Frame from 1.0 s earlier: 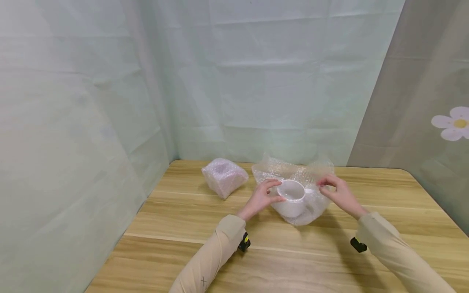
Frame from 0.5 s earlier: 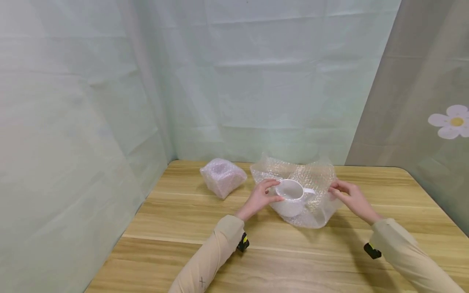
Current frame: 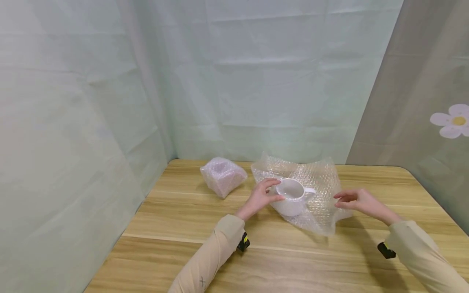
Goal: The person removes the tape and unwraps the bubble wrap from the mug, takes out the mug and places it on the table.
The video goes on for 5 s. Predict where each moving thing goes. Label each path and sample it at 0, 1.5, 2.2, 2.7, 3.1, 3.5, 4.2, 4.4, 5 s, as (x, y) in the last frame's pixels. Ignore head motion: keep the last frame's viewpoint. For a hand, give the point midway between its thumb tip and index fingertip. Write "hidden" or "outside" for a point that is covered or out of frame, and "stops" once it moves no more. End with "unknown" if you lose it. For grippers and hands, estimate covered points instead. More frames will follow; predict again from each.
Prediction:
right hand: (329, 201) (331, 199) (314, 187) (298, 179) (292, 177) (292, 180) (291, 188) stops

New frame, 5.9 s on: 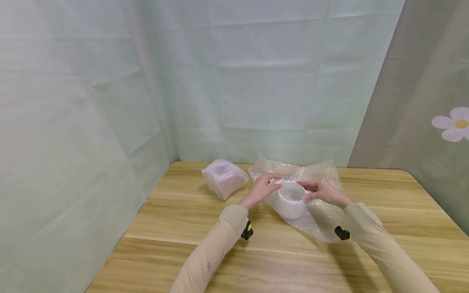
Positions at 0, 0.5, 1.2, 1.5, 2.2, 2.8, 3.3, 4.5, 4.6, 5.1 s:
left hand: (274, 182) (267, 181) (262, 184) (260, 186) (252, 190) (238, 200) (237, 215) (242, 214) stops

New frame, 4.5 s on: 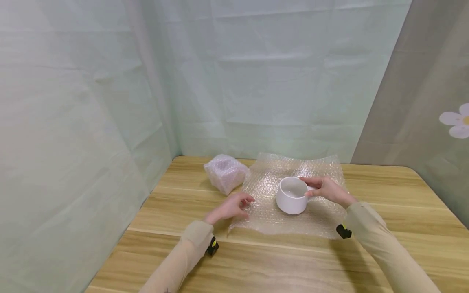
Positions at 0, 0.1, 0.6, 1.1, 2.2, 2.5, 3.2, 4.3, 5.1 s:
white mug: (292, 195) (292, 195) (292, 195) (292, 195) (292, 195) (292, 195) (293, 196) (293, 196) (309, 191)
right hand: (295, 187) (295, 187) (295, 187) (297, 186) (301, 190) (302, 191) (302, 191) (302, 190) (319, 183)

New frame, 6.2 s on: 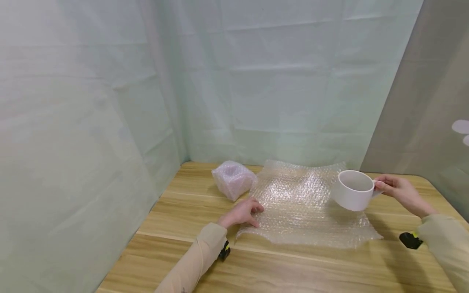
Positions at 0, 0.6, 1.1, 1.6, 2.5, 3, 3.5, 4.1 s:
white mug: (353, 190) (368, 193) (372, 197) (380, 200) (381, 202) (381, 201) (381, 203) (381, 206)
right hand: (368, 186) (383, 189) (387, 192) (396, 196) stops

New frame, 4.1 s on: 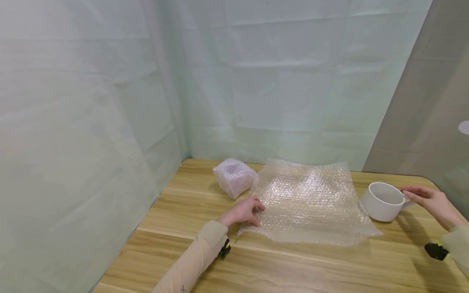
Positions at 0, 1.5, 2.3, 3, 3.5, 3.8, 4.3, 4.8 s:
left hand: (255, 218) (254, 218) (248, 207) (235, 196) (227, 190) (222, 184) (213, 175) (211, 173)
right hand: (397, 192) (361, 183) (338, 187) (313, 186) (288, 186) (273, 182) (255, 175) (245, 175)

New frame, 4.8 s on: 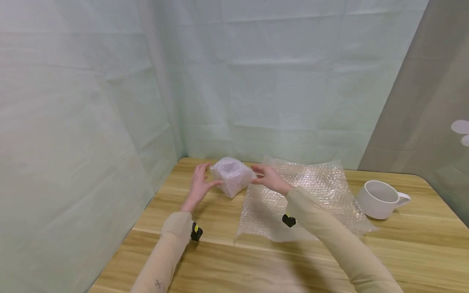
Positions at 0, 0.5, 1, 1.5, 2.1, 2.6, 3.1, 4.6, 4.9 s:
right hand: (243, 174) (237, 175) (237, 175) (236, 174) (230, 170) (228, 171) (226, 174) (234, 170) (233, 171)

